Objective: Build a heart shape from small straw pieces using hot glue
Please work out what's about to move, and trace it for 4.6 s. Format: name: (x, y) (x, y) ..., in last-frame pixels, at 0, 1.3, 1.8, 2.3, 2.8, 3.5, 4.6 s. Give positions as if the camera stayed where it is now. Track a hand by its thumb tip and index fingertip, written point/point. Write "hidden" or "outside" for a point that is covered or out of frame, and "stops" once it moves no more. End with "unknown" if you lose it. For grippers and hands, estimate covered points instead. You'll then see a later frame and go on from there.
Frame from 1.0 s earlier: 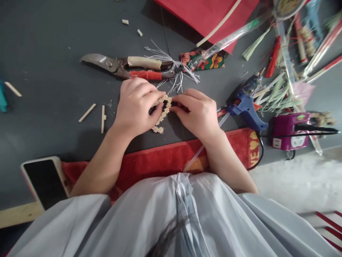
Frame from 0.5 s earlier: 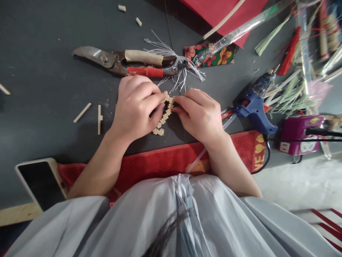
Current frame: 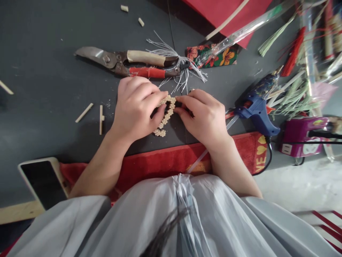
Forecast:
heart shape of glued straw pieces: (165, 113) (156, 120) (159, 119) (159, 119) (159, 119) (159, 122) (167, 116)
left hand: (165, 104)/(169, 99) (126, 116)/(138, 110) (162, 140)/(161, 135) (163, 139)/(160, 137) (162, 138)/(161, 136) (158, 132)/(162, 123) (166, 106)/(168, 103)
right hand: (177, 105)/(172, 102) (175, 124)/(161, 119) (177, 119)/(168, 121) (176, 120)/(168, 124) (178, 121)/(170, 126) (183, 110)/(183, 110) (176, 106)/(175, 108)

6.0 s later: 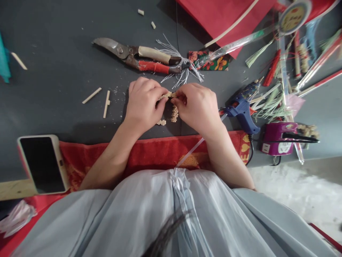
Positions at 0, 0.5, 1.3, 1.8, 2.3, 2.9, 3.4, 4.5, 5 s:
heart shape of glued straw pieces: (168, 106) (168, 107) (161, 109) (161, 109) stops
left hand: (166, 96)/(167, 95) (166, 98)/(167, 95) (146, 121)/(147, 123) (157, 129)/(159, 124) (157, 127)/(160, 121) (159, 127)/(161, 119) (160, 126)/(161, 119) (147, 127)/(151, 121) (152, 126)/(158, 111)
right hand: (177, 99)/(174, 100) (176, 98)/(176, 102) (188, 121)/(189, 124) (179, 125)/(179, 126) (176, 126)/(172, 129) (181, 117)/(171, 112) (177, 118)/(170, 121) (166, 125)/(165, 120) (166, 124)/(165, 122)

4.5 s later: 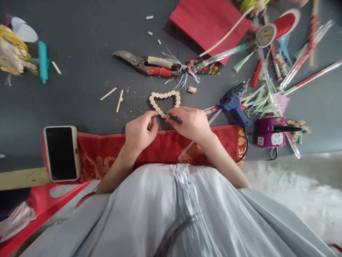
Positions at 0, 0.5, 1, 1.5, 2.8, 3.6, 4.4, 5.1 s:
left hand: (153, 120)/(157, 115) (157, 120)/(162, 108) (157, 117)/(163, 110) stops

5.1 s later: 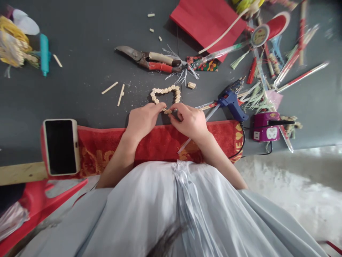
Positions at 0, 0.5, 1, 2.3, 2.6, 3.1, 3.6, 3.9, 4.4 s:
blue hot glue gun: (231, 99) (231, 97) (236, 96) (195, 123) (194, 123) (194, 122) (194, 120) (193, 119) (192, 119)
right hand: (172, 115)/(170, 111) (231, 109)/(238, 98) (230, 107)/(237, 100) (187, 130)/(191, 137) (187, 130)/(191, 138) (187, 129)/(190, 138) stops

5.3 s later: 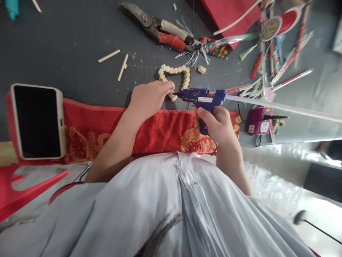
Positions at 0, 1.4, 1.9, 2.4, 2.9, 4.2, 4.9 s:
blue hot glue gun: (205, 99) hidden (230, 93) stops

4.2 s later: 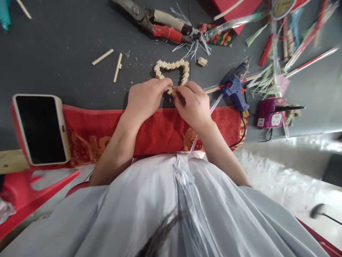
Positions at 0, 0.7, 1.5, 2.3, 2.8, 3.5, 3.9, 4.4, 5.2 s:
left hand: (166, 87)/(173, 87) (165, 86)/(173, 87) (165, 86)/(172, 86) (164, 89)/(170, 88) (165, 89)/(170, 88) (164, 91)/(173, 86) (163, 90)/(172, 81) (153, 76)/(150, 83) (169, 96)/(175, 90)
right hand: (175, 94)/(171, 94) (175, 95)/(172, 93) (176, 95)/(172, 91) (174, 94)/(173, 94) (174, 95)/(173, 95) (178, 96)/(178, 91) (179, 88)/(175, 86) (176, 85)/(173, 90) (184, 91)/(183, 95)

